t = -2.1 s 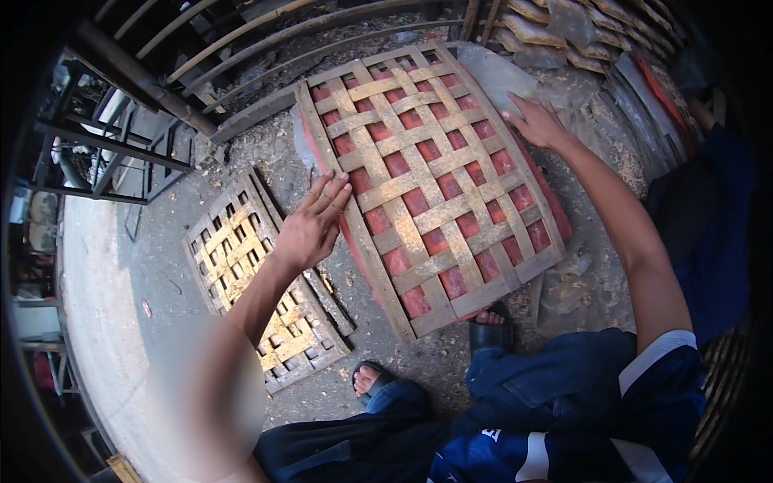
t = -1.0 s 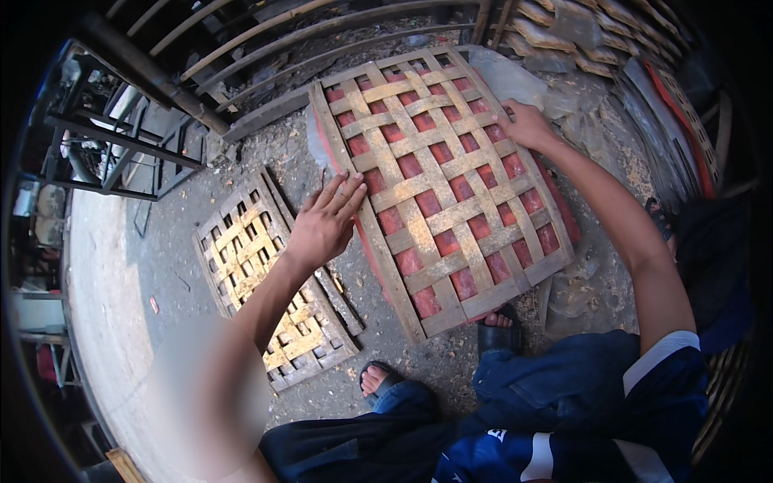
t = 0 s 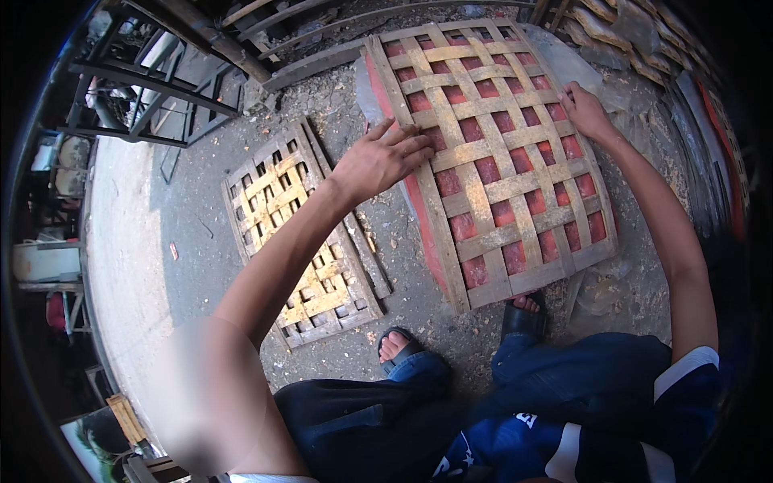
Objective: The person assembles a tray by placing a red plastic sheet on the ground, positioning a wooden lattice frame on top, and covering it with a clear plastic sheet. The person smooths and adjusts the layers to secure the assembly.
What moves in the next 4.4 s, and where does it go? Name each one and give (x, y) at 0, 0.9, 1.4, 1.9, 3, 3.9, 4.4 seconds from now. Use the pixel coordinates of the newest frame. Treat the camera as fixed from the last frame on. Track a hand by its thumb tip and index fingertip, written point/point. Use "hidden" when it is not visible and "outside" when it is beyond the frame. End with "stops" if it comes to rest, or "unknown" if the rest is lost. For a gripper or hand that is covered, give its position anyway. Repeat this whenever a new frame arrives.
left hand: (413, 167)/(431, 148) (401, 186)/(430, 153) (406, 187)/(435, 154) stops
right hand: (562, 94)/(568, 92) (523, 156)/(509, 120) (493, 174)/(472, 135) (596, 100)/(607, 78) (518, 120)/(521, 119) (607, 99)/(598, 87) (504, 96)/(499, 84)

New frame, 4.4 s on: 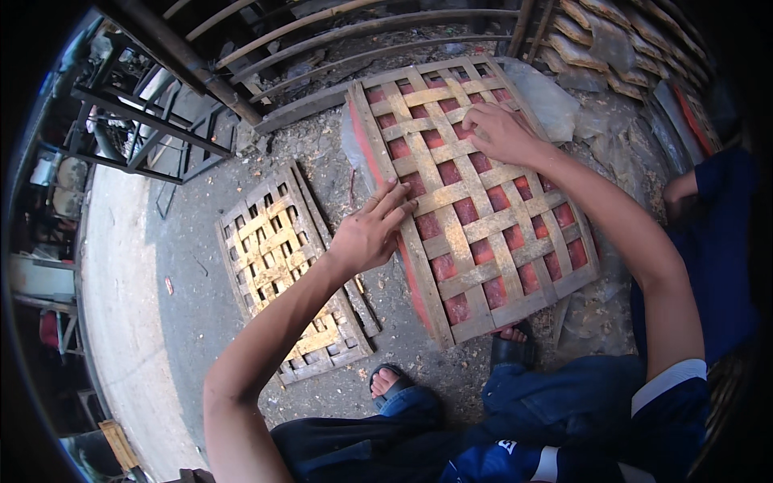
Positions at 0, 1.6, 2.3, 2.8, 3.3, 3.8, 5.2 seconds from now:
right hand: (476, 136)/(471, 124) (427, 148)/(412, 135) (521, 143)/(511, 119) (532, 143)/(524, 110) (527, 146)/(536, 128) (530, 138)/(531, 111) (478, 198)/(462, 163)

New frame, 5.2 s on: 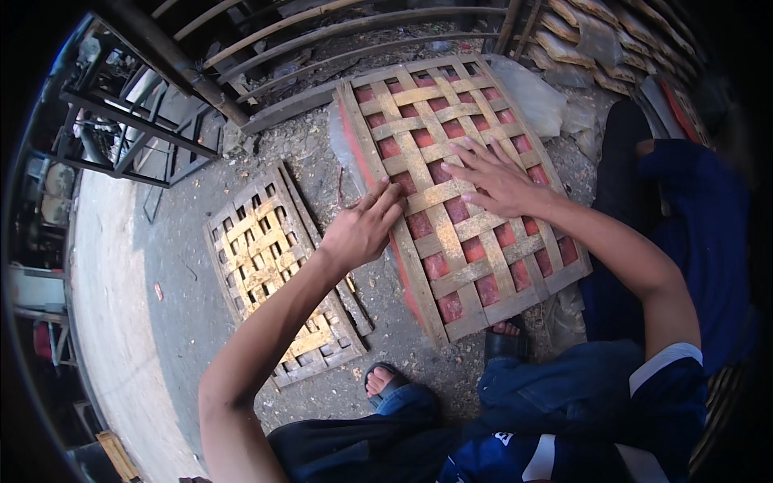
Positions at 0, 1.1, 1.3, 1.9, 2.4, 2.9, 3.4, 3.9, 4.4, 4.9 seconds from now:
left hand: (386, 226)/(401, 199) (391, 229)/(405, 198) (391, 226)/(406, 199) (391, 222)/(405, 199) (389, 223)/(404, 199) (391, 228)/(406, 198) (340, 206)/(357, 179) (381, 233)/(406, 201) (399, 192)/(392, 169) (392, 201)/(385, 196)
right hand: (473, 194)/(457, 159) (425, 120)/(421, 106) (419, 114)/(419, 111) (427, 111)/(427, 117) (455, 120)/(454, 128) (463, 139)/(462, 143) (412, 191)/(410, 190) (445, 178)/(442, 178) (435, 177)/(432, 173) (421, 186)/(421, 180)

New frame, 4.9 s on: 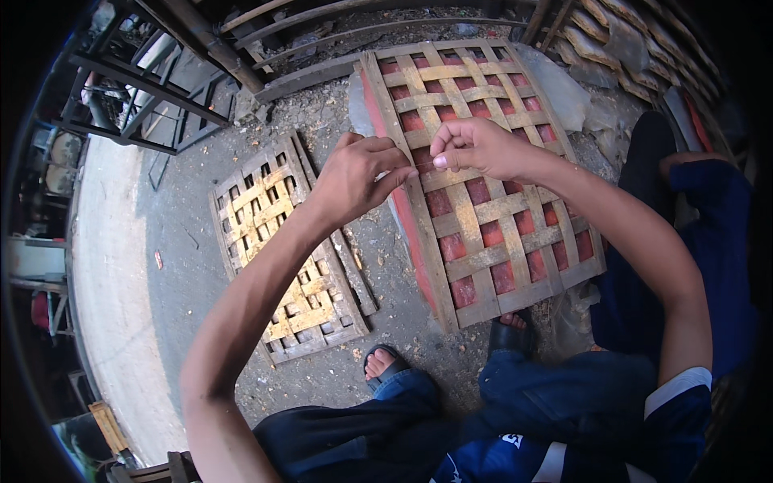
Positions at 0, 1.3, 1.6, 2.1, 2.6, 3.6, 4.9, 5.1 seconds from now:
left hand: (405, 175)/(397, 169) (338, 231)/(337, 221) (346, 228)/(345, 217) (424, 192)/(395, 184) (303, 201)/(297, 201) unknown
right hand: (437, 162)/(436, 157) (464, 166)/(470, 164) (468, 159)/(472, 161) (418, 168)/(414, 180) (430, 163)/(420, 158) (478, 88)/(480, 81) (537, 94)/(538, 64) (454, 91)/(447, 63)

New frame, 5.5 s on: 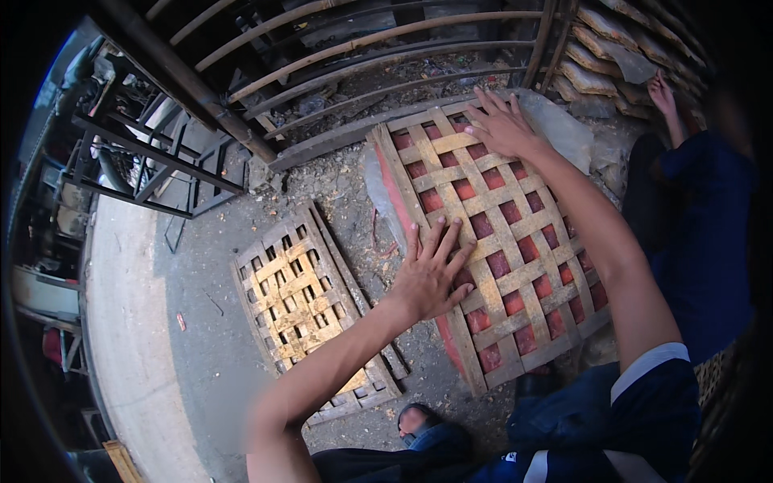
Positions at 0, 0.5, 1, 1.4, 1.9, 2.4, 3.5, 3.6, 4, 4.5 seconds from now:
right hand: (468, 132)/(466, 111) (445, 121)/(453, 95) (486, 166)/(483, 132) (558, 151)/(566, 129) (528, 214)/(520, 178) (494, 287)/(471, 251) (526, 129)/(539, 108) (548, 134)/(559, 112) (467, 269)/(442, 231) (579, 171)/(581, 155)

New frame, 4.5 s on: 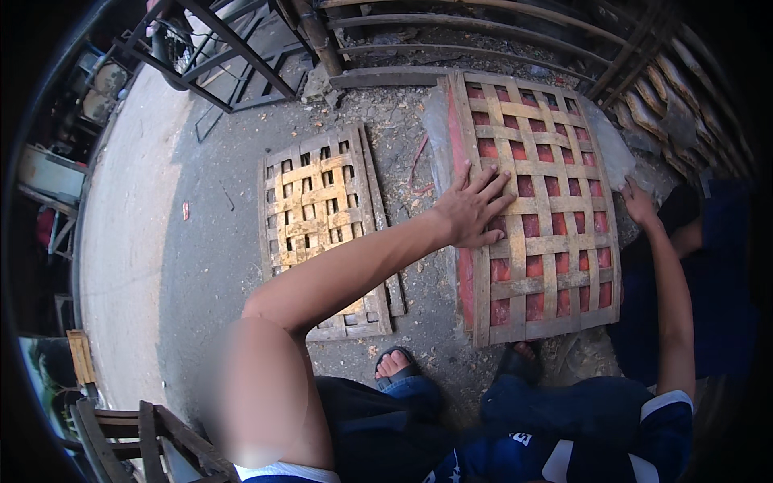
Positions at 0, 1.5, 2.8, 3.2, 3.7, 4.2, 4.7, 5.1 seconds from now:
clear plastic sheet: hidden (644, 139) (530, 159) (518, 166) (510, 138) (523, 116) (527, 185) (540, 202)
right hand: (621, 188)/(627, 177) (672, 130)/(680, 122) (581, 110)/(552, 111) (551, 121)/(534, 122) (587, 123)/(585, 113) (616, 118)/(613, 110) (600, 165)/(600, 173) (616, 195)/(618, 200)

